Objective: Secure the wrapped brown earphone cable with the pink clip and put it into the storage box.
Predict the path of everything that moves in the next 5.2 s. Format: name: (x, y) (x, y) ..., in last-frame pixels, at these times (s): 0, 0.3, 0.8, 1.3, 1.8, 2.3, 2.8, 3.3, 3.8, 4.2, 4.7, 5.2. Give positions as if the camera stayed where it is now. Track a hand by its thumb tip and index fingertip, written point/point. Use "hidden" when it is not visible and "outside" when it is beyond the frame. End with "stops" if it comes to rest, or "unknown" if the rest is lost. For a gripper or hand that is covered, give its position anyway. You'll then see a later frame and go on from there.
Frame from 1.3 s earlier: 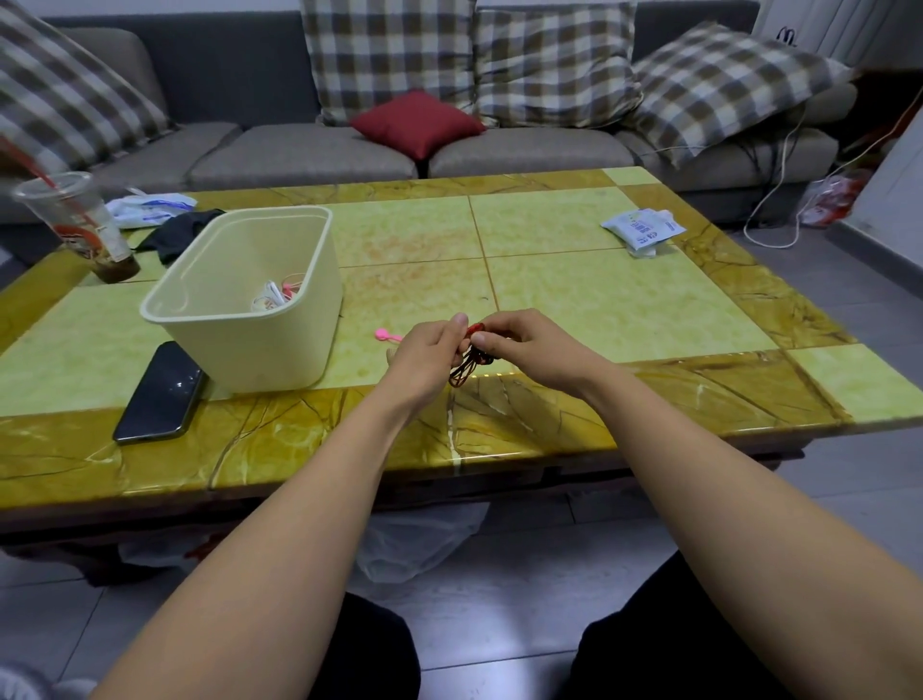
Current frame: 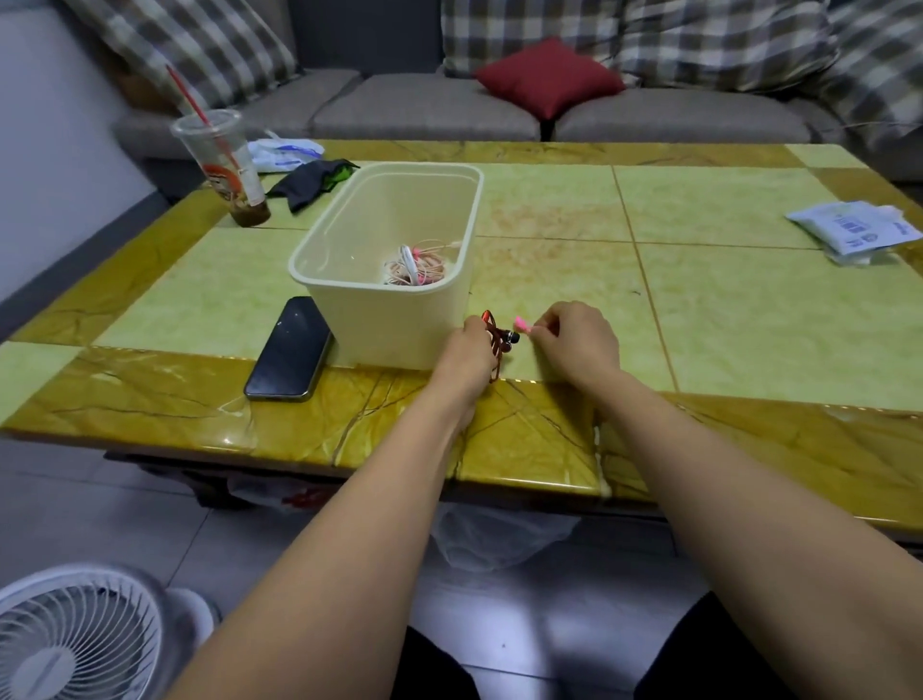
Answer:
brown earphone cable: (498, 341) (506, 353) (615, 380) (653, 383) (647, 378) (644, 365) (688, 397) (661, 392) (671, 376) (668, 402) (664, 405) (650, 377)
pink clip: (524, 326) (547, 326) (654, 371) (672, 374) (692, 377) (695, 413) (702, 378) (703, 401) (698, 381) (697, 386) (701, 367) (663, 340)
left hand: (476, 323)/(500, 341) (495, 357)/(513, 352) (641, 343)/(646, 377) (690, 359)/(691, 385) (660, 348)/(679, 378) (658, 347)/(666, 365) (684, 374)/(680, 406) (652, 354)/(652, 389) (659, 320)/(664, 372) (664, 352)/(670, 361) (696, 351)/(675, 371) (649, 318)/(627, 335)
right hand: (536, 323)/(539, 329) (559, 323)/(555, 328) (645, 355)/(625, 333) (675, 371)/(660, 353) (677, 370)/(671, 360) (653, 368)/(660, 387) (680, 342)/(682, 356) (673, 379)/(680, 399) (672, 360)/(654, 376) (679, 373)/(656, 395) (671, 372)/(651, 396) (668, 342)/(669, 364)

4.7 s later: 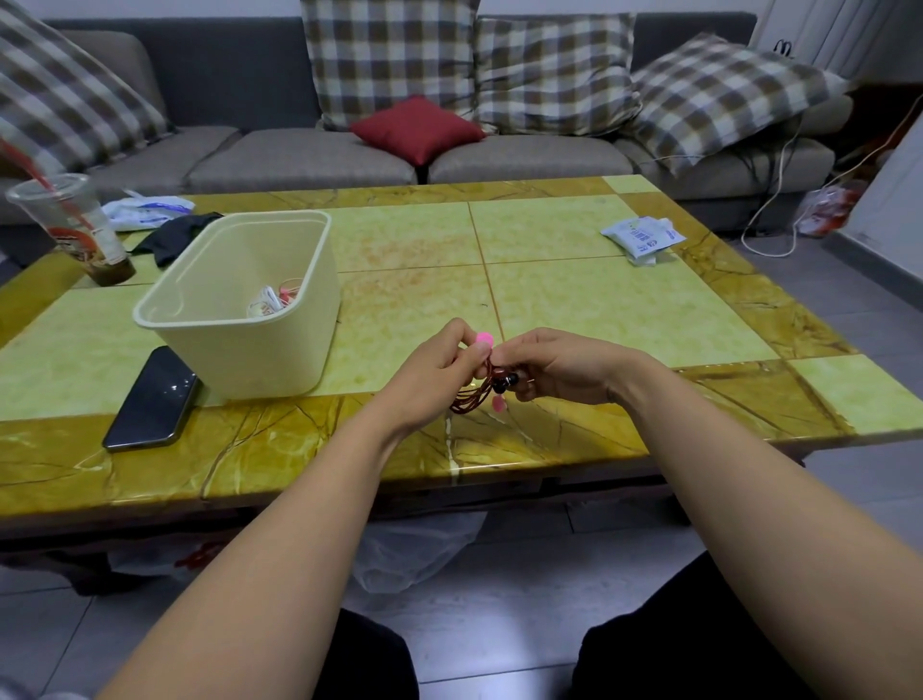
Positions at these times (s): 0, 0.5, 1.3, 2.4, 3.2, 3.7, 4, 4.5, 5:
brown earphone cable: (480, 387) (470, 366) (464, 357) (478, 358) (470, 363) (473, 371) (466, 366) (362, 340) hidden
pink clip: (486, 349) (461, 333) (454, 314) (464, 316) (466, 316) (473, 331) (461, 323) (359, 291) (296, 275)
left hand: (491, 339)/(483, 358) (460, 319)/(450, 336) (449, 303)/(454, 320) (464, 309)/(466, 325) (459, 316)/(461, 328) (464, 333)/(471, 340) (459, 332)/(466, 329) (359, 301)/(364, 302) (274, 263)/(271, 261)
right hand: (484, 360)/(473, 382) (476, 337)/(480, 354) (453, 345)/(469, 338) (466, 340)/(467, 334) (477, 314)/(474, 306) (473, 322)/(472, 313) (461, 318)/(461, 316) (389, 314)/(345, 298) (335, 296)/(302, 287)

